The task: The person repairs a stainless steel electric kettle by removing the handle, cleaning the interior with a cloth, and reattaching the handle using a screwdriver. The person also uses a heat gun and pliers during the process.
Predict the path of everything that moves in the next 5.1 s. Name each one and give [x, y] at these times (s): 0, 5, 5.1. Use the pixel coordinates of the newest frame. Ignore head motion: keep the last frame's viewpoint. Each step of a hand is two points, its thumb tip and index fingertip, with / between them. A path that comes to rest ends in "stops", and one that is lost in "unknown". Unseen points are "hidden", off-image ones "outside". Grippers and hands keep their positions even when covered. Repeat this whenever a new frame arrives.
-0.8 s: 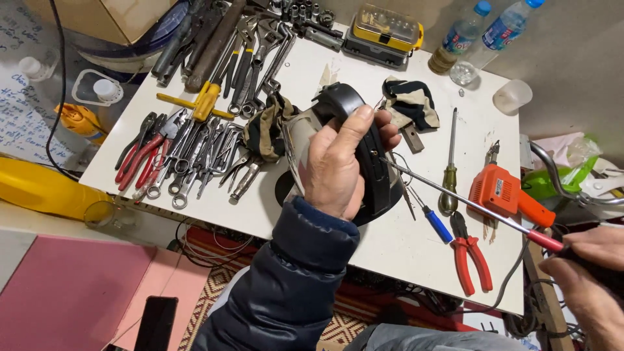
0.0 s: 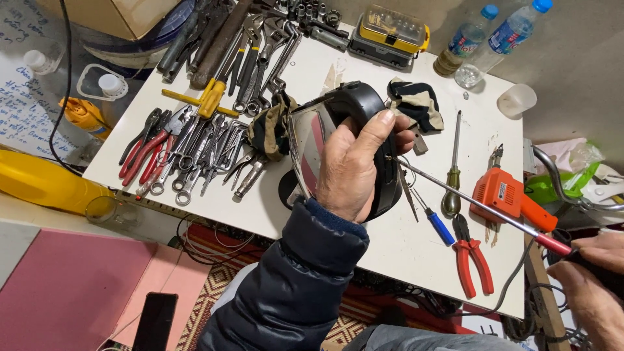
stainless steel electric kettle: [343, 151] [353, 143] [356, 143]
long screwdriver with red and black handle: [525, 230] hidden [562, 221]
left hand: [386, 115]/[397, 116] [422, 131]/[427, 126] [424, 133]/[429, 129]

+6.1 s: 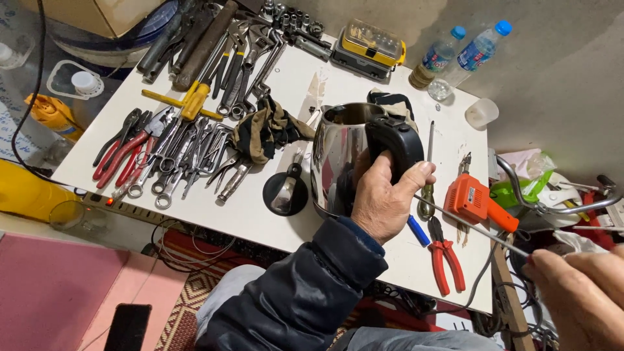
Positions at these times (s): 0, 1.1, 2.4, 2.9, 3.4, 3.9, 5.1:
stainless steel electric kettle: [359, 158] [366, 164] [362, 167] [363, 167] [368, 173] [378, 178] [393, 184]
long screwdriver with red and black handle: [517, 252] [498, 277] [500, 285] [490, 290] [481, 254] [428, 232] hidden
left hand: [425, 164]/[422, 164] [430, 182]/[422, 179] [433, 186]/[421, 188] [431, 187]/[423, 178] [399, 143]/[413, 162] [350, 125]/[383, 145] [416, 207]/[420, 226]
right hand: [524, 284]/[533, 254] [507, 299]/[513, 268] [507, 299]/[507, 298] [501, 310]/[498, 298] [484, 273]/[480, 253] [427, 249]/[431, 234] [434, 224]/[416, 210]

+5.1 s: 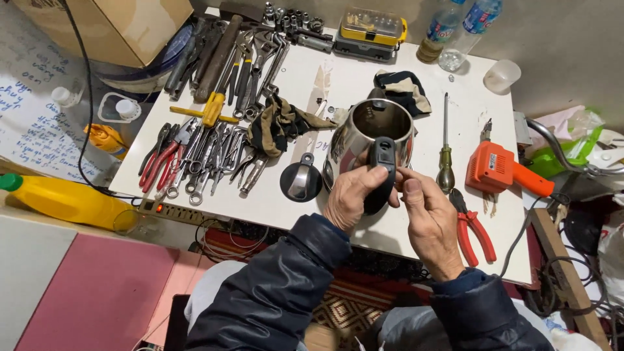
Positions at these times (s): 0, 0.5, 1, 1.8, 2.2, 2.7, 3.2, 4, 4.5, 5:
stainless steel electric kettle: [371, 148] [371, 164] [372, 167] [361, 166] [364, 168] [369, 168] [372, 168] [382, 173] stops
round black and steel kettle lid: [300, 181] [300, 181] [300, 181] [300, 181] [308, 172] [309, 174] [303, 172] [342, 169] [357, 166] [357, 165]
left hand: [390, 164]/[400, 183] [393, 194]/[395, 213] [380, 184]/[395, 189] [381, 178]/[395, 193] [321, 178]/[298, 167] [318, 189]/[296, 161] [309, 186]/[292, 164] [364, 188]/[375, 140] [376, 203]/[378, 139] [355, 191]/[383, 140]
right hand: [413, 180]/[399, 170] [405, 178]/[388, 178] [390, 187]/[390, 184] [384, 187]/[388, 171] [356, 210]/[388, 172] [374, 206]/[395, 173] [382, 206]/[406, 173] [411, 208]/[417, 167] stops

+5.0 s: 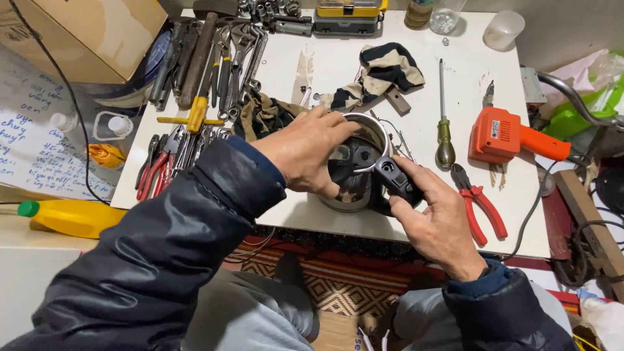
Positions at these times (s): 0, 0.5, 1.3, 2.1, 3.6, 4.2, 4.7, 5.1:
stainless steel electric kettle: [359, 164] [356, 166] [346, 166] [351, 166] [349, 173] [344, 169] [335, 162] [331, 145]
round black and steel kettle lid: [343, 156] [343, 164] [345, 155] [347, 146] [354, 148] [345, 140] [339, 133] [331, 126]
left hand: [334, 188]/[359, 129] [328, 190]/[363, 144] [342, 186]/[370, 142] [351, 200]/[364, 114] [350, 185]/[375, 121] [344, 178]/[347, 108] [337, 166]/[341, 102] [332, 168]/[309, 153]
right hand: [397, 198]/[394, 154] [393, 197]/[393, 155] [383, 193]/[389, 156] [386, 188]/[392, 155] [380, 188]/[392, 160] [397, 181]/[386, 166] [373, 188]/[371, 166] [375, 176]/[366, 162]

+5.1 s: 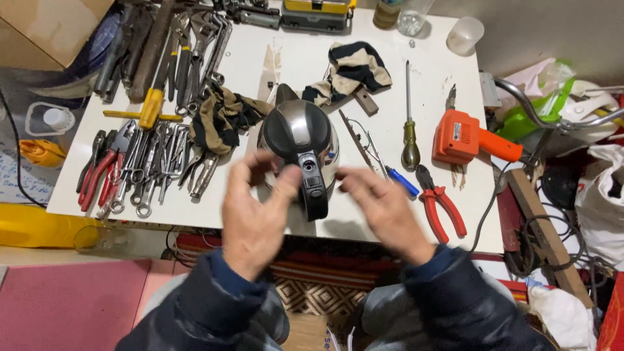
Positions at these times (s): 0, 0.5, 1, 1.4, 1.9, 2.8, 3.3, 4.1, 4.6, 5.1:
stainless steel electric kettle: [298, 148] [301, 147] [266, 138] [223, 144] [228, 147] [243, 150] [248, 148] [245, 156] [245, 157] [240, 158]
round black and steel kettle lid: [296, 129] [296, 129] [254, 123] [206, 139] [222, 143] [254, 143] [273, 130] stops
black and cream striped cloth: [355, 69] [355, 69] [350, 62] [356, 63] [391, 73] stops
small dark screw fastener: [270, 85] [270, 85] [270, 85] [270, 85] [270, 85] [268, 91] [288, 100] [274, 162] [270, 165] [277, 166]
left hand: [299, 173]/[275, 156] [352, 195]/[338, 191] [297, 207]/[298, 199] [260, 215]/[256, 208] [268, 218]/[267, 205] [281, 210]/[284, 200] [285, 197]/[281, 201] [289, 203]/[279, 207] [288, 205]/[280, 207] [275, 204]/[286, 197]
right hand: [345, 180]/[335, 165] [381, 147]/[382, 142] [338, 97]/[346, 67] [380, 43]/[377, 44] [332, 66]/[338, 63] [263, 78]/[263, 81] [282, 99]/[284, 94] [272, 166]/[262, 156] [266, 164]/[255, 163] [287, 168]/[266, 166]

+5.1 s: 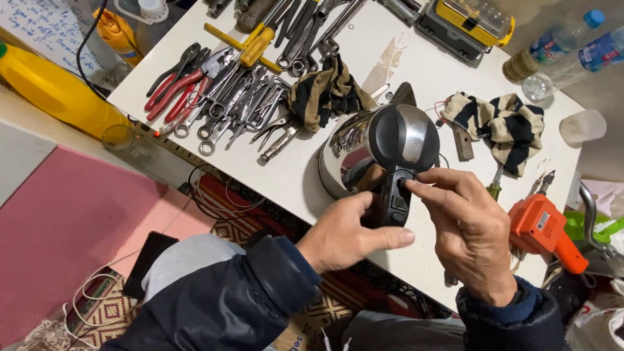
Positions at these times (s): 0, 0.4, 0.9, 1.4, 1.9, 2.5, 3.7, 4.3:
stainless steel electric kettle: [376, 158] [387, 158] [397, 164] [397, 162] [400, 163] [389, 172] [380, 174] [381, 172]
long screwdriver with red and black handle: [455, 235] [455, 235] [455, 235] [454, 237] [475, 236] [584, 232] [526, 241] [529, 181]
small dark screw fastener: [403, 182] [404, 186] [404, 186] [404, 186] [404, 186] [404, 186] [405, 190] [414, 198]
left hand: [411, 233]/[401, 220] [405, 178]/[355, 212] [431, 190]/[393, 207] [409, 184]/[385, 210] [417, 186]/[393, 207] [409, 180]/[363, 212] [404, 180]/[376, 223] [406, 180]/[375, 221]
right hand: [429, 197]/[411, 185] [472, 204]/[466, 184] [482, 260]/[483, 249] [447, 267]/[462, 263] [472, 258]/[479, 255] outside [587, 290]/[597, 259] outside

